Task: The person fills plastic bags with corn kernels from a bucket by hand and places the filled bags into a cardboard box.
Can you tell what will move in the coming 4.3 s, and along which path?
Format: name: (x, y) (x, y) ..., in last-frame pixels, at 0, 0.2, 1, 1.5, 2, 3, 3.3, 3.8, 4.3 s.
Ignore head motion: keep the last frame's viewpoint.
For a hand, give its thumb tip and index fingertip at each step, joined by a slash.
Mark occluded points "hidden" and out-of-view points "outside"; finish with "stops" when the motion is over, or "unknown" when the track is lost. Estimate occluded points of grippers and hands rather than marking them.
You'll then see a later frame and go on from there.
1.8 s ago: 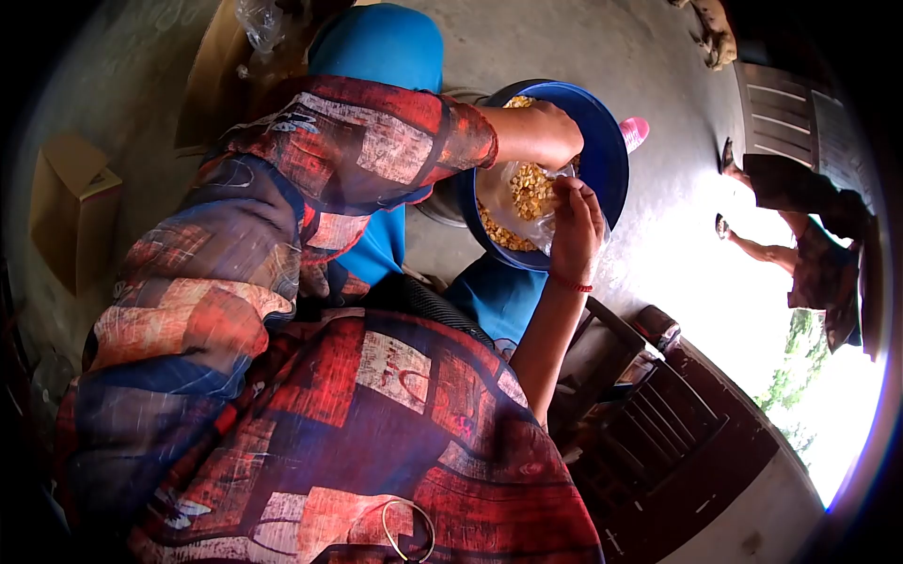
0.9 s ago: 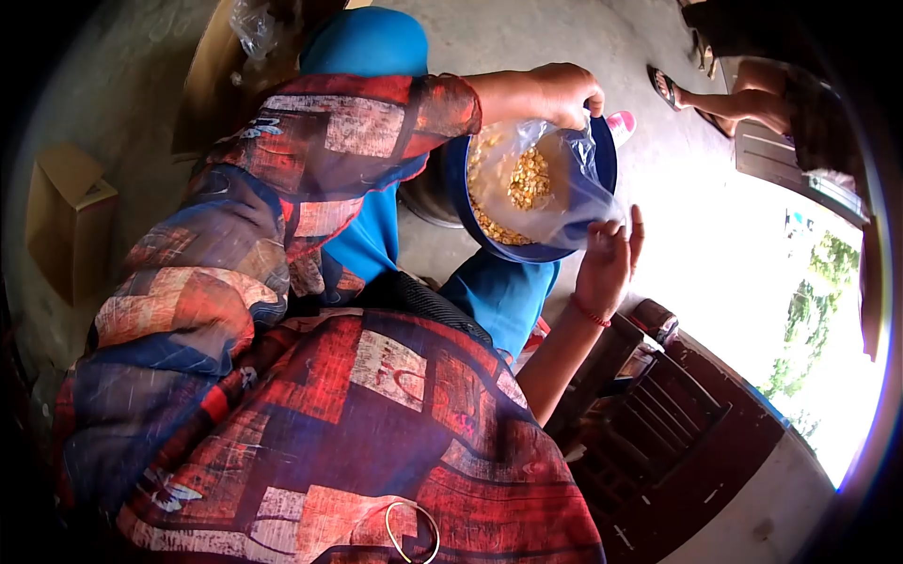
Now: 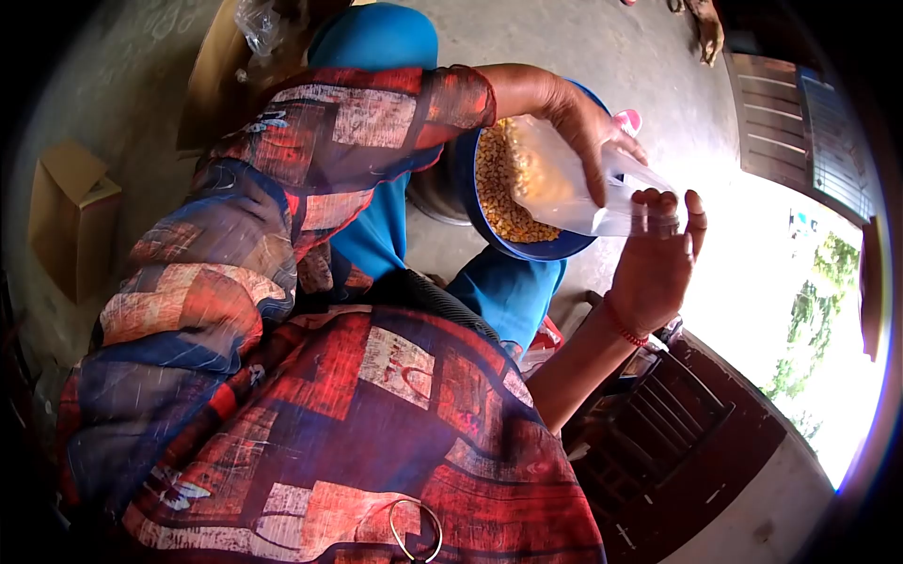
clear plastic bag of corn kernels: (564, 180) (593, 191) (554, 182) (577, 200) (563, 196) (578, 171) (573, 130) (560, 147) (576, 37)
left hand: (596, 202)/(639, 162) (552, 208)/(617, 163) (599, 182)/(596, 191) (582, 205)/(592, 199) (537, 201)/(583, 159) (612, 158)/(602, 180) (614, 96)/(600, 128) (622, 118)/(595, 143) outside
right hand: (687, 236)/(691, 195) (727, 263)/(729, 203) (613, 211)/(641, 195) (523, 183)/(546, 162) (575, 180)/(579, 170) (621, 222)/(628, 205) (598, 242)/(594, 229) (577, 236)/(586, 226) (576, 229)/(579, 221)

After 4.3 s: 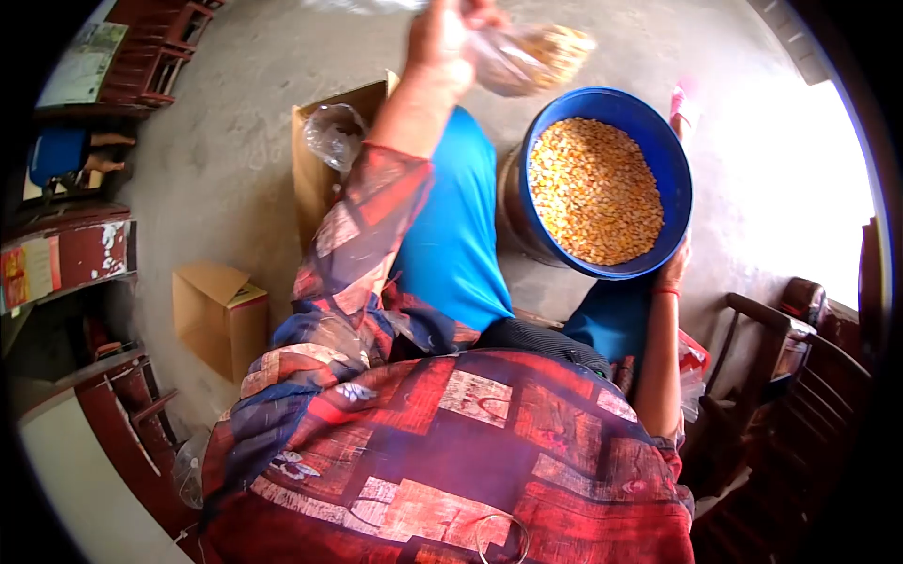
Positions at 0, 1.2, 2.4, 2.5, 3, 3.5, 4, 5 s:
clear plastic bag of corn kernels: (533, 59) (382, 192) (378, 181) (379, 179) (382, 167) (385, 173) (378, 153) hidden
left hand: outside/(471, 5) (373, 171)/(381, 174) (422, 194)/(415, 187) (417, 189)/(405, 177) (420, 180)/(414, 168) (416, 187)/(410, 173) (390, 159)/(390, 160) (575, 143)/(590, 132)
right hand: (678, 232)/(680, 222) (678, 244)/(678, 238) (680, 246)/(678, 241) (677, 246)/(677, 240) (673, 252)/(673, 243) (673, 252)/(674, 244) (670, 247)/(671, 237) (685, 233)/(670, 228)

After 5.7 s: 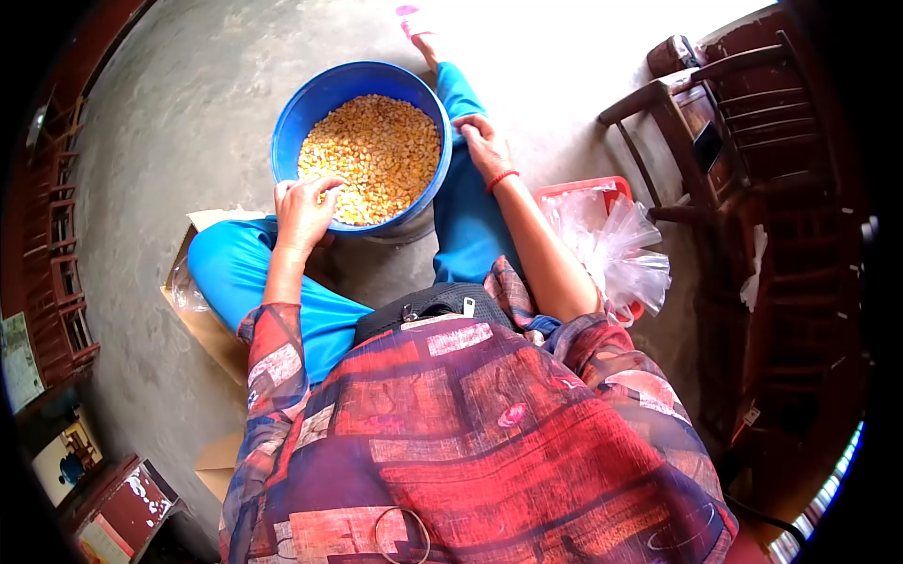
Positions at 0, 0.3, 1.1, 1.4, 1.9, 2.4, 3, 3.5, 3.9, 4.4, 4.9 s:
clear plastic bag: hidden hidden hidden (595, 232) (577, 174) (339, 155) (348, 156) (326, 167) (372, 161) (360, 166) (358, 154)
left hand: (336, 189)/(339, 185) (337, 189)/(340, 185) (341, 183)/(341, 180) (341, 183)/(341, 179) (348, 165)/(349, 151) (312, 156)/(313, 139) (266, 155)/(269, 150) (279, 150)/(286, 157) (328, 178)/(308, 159) (303, 162)/(310, 166) (321, 177)/(312, 169)
right hand: (469, 127)/(459, 123) (566, 184)/(563, 179) (555, 223)/(559, 216) (574, 228)/(579, 228) (597, 160)/(589, 134) (369, 174)/(361, 113) (426, 149)/(421, 156) (343, 196)/(327, 158) (400, 106)/(391, 98) (347, 165)/(336, 167) (384, 149)/(366, 107)

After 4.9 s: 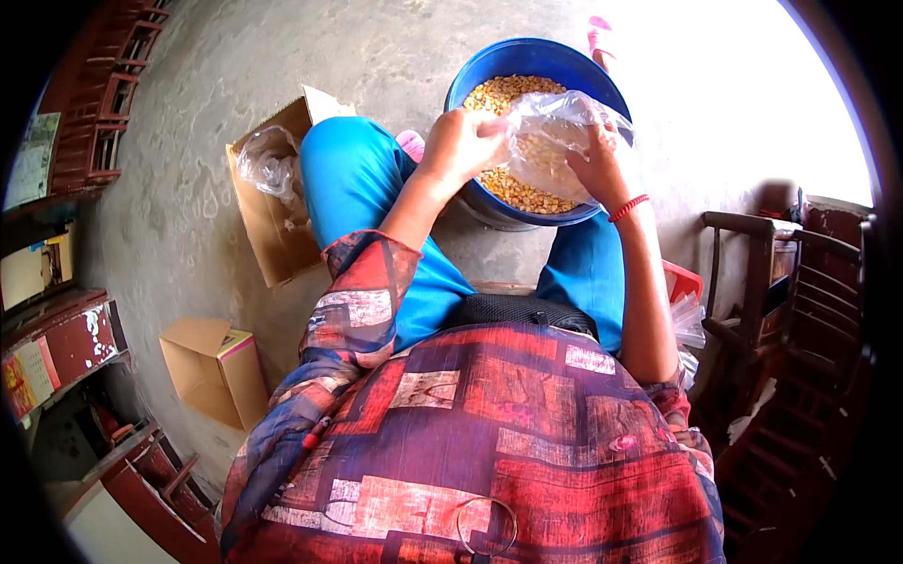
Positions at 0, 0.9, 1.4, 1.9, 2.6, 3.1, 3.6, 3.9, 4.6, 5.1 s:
clear plastic bag: (553, 141) (543, 152) (548, 175) (534, 186) (539, 153) (536, 149) (544, 175) (545, 177) (544, 188) (532, 171)
left hand: (509, 139)/(499, 124) (505, 129)/(500, 114) (518, 164)/(515, 156) (528, 166)/(520, 164) (518, 112)/(513, 108) (509, 111)/(512, 103) (539, 167)/(538, 167) (525, 169)/(525, 165) (528, 177)/(526, 167) (519, 125)/(521, 123)
right hand: (575, 152)/(582, 105) (565, 161)/(566, 143) (551, 101)/(542, 96) (533, 117)/(531, 100) (572, 72)/(562, 79) (548, 125)/(533, 120) (567, 161)/(573, 144) (566, 164)/(569, 168) (505, 120)/(503, 104) (544, 98)/(533, 97)

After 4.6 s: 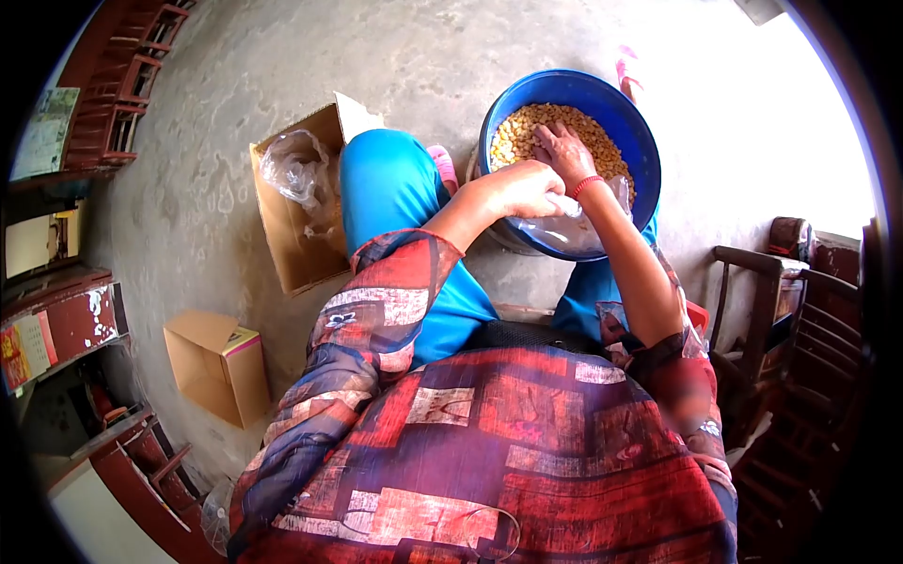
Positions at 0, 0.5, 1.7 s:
clear plastic bag: (571, 223) (561, 204) (564, 206)
left hand: (558, 211)/(556, 200) (554, 158)/(555, 155) (554, 171)/(554, 165)
right hand: (537, 149)/(536, 132) (576, 130)/(566, 128) (586, 165)/(576, 160)

